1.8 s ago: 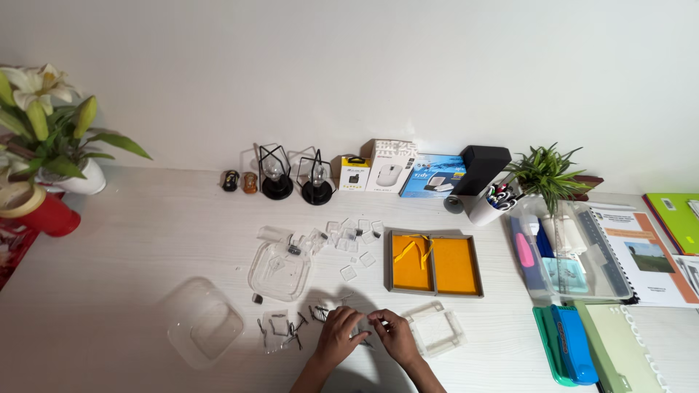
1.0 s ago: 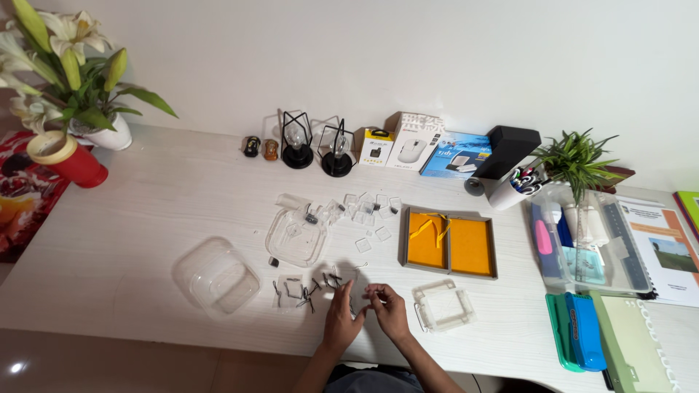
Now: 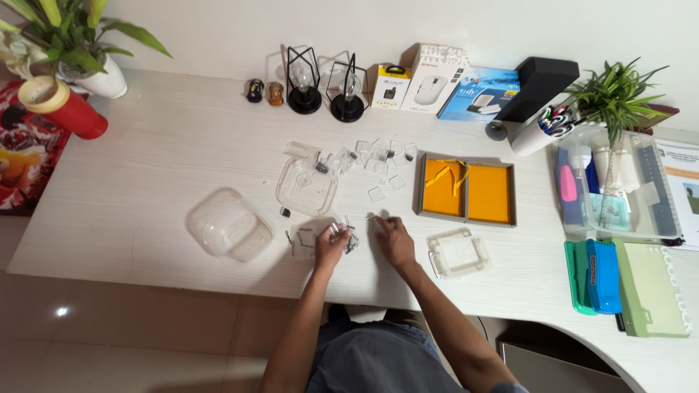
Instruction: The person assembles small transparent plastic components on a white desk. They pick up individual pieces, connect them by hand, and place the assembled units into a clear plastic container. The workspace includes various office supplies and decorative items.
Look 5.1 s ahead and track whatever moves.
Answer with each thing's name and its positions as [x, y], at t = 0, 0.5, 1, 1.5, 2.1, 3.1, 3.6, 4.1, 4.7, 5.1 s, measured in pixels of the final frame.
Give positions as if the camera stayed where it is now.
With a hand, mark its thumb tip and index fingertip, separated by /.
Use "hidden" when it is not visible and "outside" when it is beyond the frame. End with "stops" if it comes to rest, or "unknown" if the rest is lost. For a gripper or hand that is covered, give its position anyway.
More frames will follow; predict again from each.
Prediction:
small clear zip bag with screws: [346, 237] [347, 236] [353, 243] [358, 250] [363, 255] [378, 254] [386, 243] [388, 240] [388, 235] [384, 228]
white plastic wall plug: hidden [376, 226] [376, 221] [374, 224] [370, 239] [386, 243] [389, 236] [388, 233] hidden hidden
left hand: [349, 233]/[346, 228] [343, 226]/[347, 227] [354, 234]/[357, 238] [364, 239]/[363, 241] [367, 245]/[368, 247] [385, 247]/[383, 248] [391, 238]/[377, 241] [392, 237]/[385, 236] [386, 233]/[384, 237] [380, 235]/[378, 235]
right hand: [377, 235]/[378, 218] [373, 233]/[374, 228] [380, 226]/[381, 226] [383, 228]/[378, 226] [379, 244]/[374, 238] [392, 242]/[391, 244] [396, 235]/[392, 233] stops

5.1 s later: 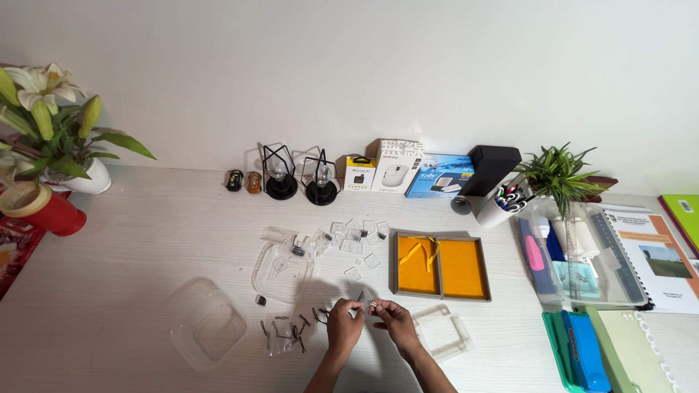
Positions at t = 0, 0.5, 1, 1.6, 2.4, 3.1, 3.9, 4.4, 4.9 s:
small clear zip bag with screws: [366, 300] [366, 302] [366, 300] [366, 305] [367, 304] [365, 297] [360, 295] [346, 304] [338, 330]
left hand: [362, 308]/[360, 308] [363, 309]/[361, 310] [366, 309]/[365, 312] [369, 308]/[366, 312] [368, 309]/[369, 311] [369, 313]/[369, 314] [365, 308]/[360, 309] [343, 316]/[341, 316] [337, 336]/[334, 336]

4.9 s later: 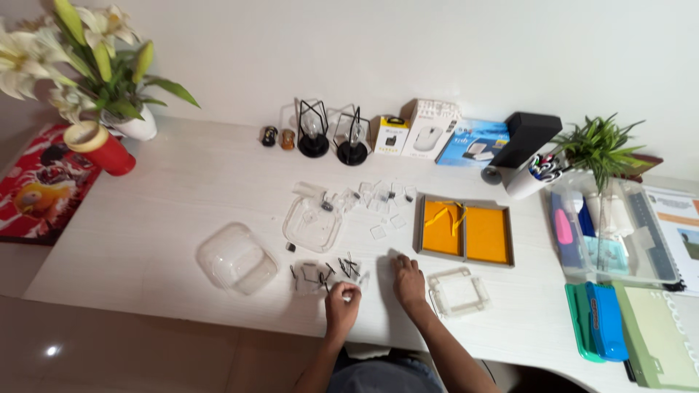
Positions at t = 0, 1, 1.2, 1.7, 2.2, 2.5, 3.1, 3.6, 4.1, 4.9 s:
small clear zip bag with screws: [359, 284] [375, 275] [380, 277] [388, 276] [387, 275] [384, 273] [380, 272] [378, 272] [386, 279] [388, 262]
left hand: [358, 289]/[355, 289] [373, 286]/[372, 286] [378, 285]/[377, 285] [388, 286]/[386, 284] [384, 285]/[384, 284] [384, 283]/[383, 284] [384, 283]/[383, 283] [386, 283]/[384, 283] [379, 280]/[372, 268] [380, 272]/[379, 272]
right hand: [399, 272]/[393, 260] [399, 268]/[401, 270] [398, 270]/[399, 267] [395, 276]/[396, 274] [395, 275]/[398, 274] [391, 281]/[392, 275] [391, 280]/[389, 273] [389, 277]/[389, 272] [402, 279]/[398, 276] [409, 263]/[407, 258]

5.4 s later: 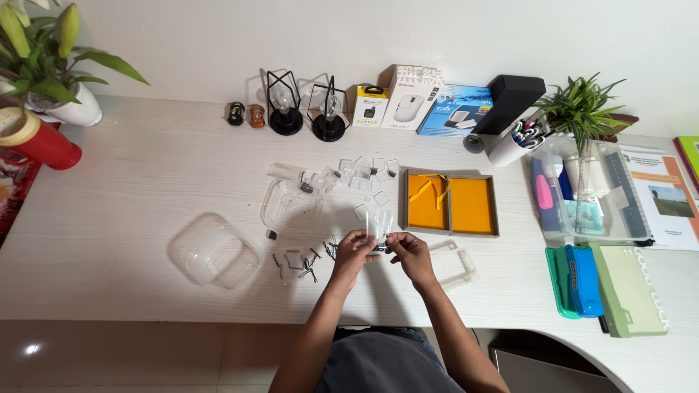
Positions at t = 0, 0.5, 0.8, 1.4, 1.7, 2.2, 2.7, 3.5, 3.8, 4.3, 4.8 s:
small clear zip bag with screws: [379, 231] [364, 247] [368, 253] [379, 272] [407, 270] [460, 275] [457, 273] [431, 278] [424, 274] [422, 275] [428, 269]
clear container lid with white latches: [448, 265] [448, 265] [448, 265] [448, 265] [448, 265] [456, 265] [452, 267] [434, 273] [430, 271] stops
left hand: [375, 239]/[373, 235] [372, 256]/[371, 250] [377, 268]/[377, 265] [387, 286]/[385, 278] [406, 288]/[397, 274] [447, 287]/[440, 267] [440, 286]/[430, 274] [415, 282]/[407, 271] [415, 281]/[406, 271] [414, 282]/[403, 269] [415, 279]/[409, 269]
right hand: [390, 239]/[387, 239] [378, 254]/[378, 254] [382, 263]/[382, 260] [393, 279]/[392, 276] [421, 277]/[417, 276] [473, 280]/[470, 279] [466, 283]/[473, 273] [433, 283]/[432, 275] [425, 290]/[427, 281] [433, 280]/[437, 271] [422, 282]/[424, 276]

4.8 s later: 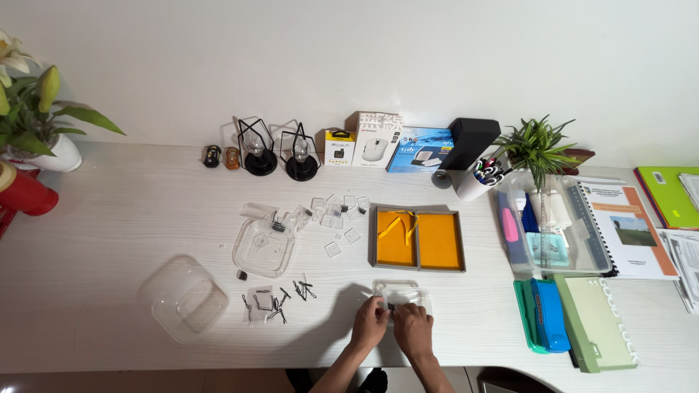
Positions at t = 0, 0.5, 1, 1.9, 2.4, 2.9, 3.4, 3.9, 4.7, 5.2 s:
small empty clear zip bag: [305, 285] [305, 285] [305, 285] [305, 285] [305, 282] [315, 285] [316, 285] [317, 285] [320, 278] [336, 279]
white plastic wall plug: hidden hidden hidden hidden hidden [279, 295] [290, 293] [289, 291] [297, 283] [316, 290]
left hand: [389, 311]/[384, 301] [347, 309]/[342, 305] [292, 312]/[287, 306] [266, 319]/[268, 309] [273, 305]/[272, 299] [278, 296]/[284, 295] [289, 294]/[292, 292] [289, 292]/[293, 290] [293, 292]/[297, 291] [300, 290]/[305, 291]
right hand: [396, 314]/[398, 307] [367, 292]/[367, 285] [314, 302]/[313, 289] [312, 295]/[308, 287] [317, 296]/[312, 288] [324, 289]/[322, 283] [329, 284]/[325, 286] [323, 285]/[323, 282] [334, 280]/[331, 272] [339, 276]/[336, 276]

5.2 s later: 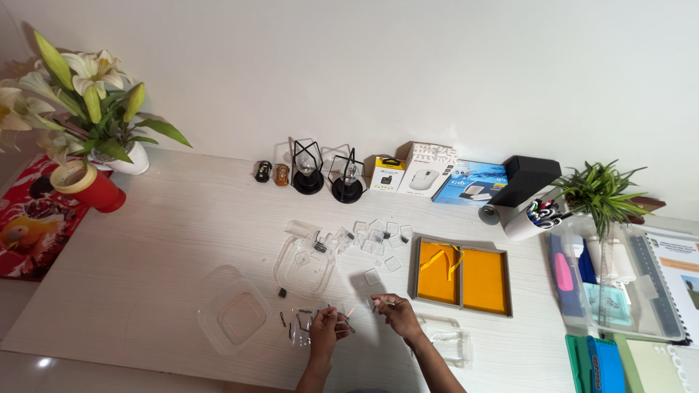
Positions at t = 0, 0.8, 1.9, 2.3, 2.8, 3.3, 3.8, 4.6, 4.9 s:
small empty clear zip bag: [372, 305] [374, 308] [364, 324] [365, 329] [363, 333] [368, 339] [364, 341] [372, 339] [374, 336]
left hand: [334, 310]/[338, 312] [342, 307]/[345, 307] [370, 338]/[370, 308] [366, 344]/[369, 320] [374, 346]/[367, 324] [382, 350]/[373, 328] [378, 353]/[364, 333] [380, 347]/[368, 330] [380, 351]/[372, 326]
right hand: [375, 302]/[371, 301] [380, 300]/[373, 310] [368, 320]/[367, 323] [369, 327]/[367, 330] [370, 325]/[369, 330] [372, 328]/[371, 335] [372, 332]/[370, 336] [374, 332]/[372, 335] [376, 325]/[376, 331]

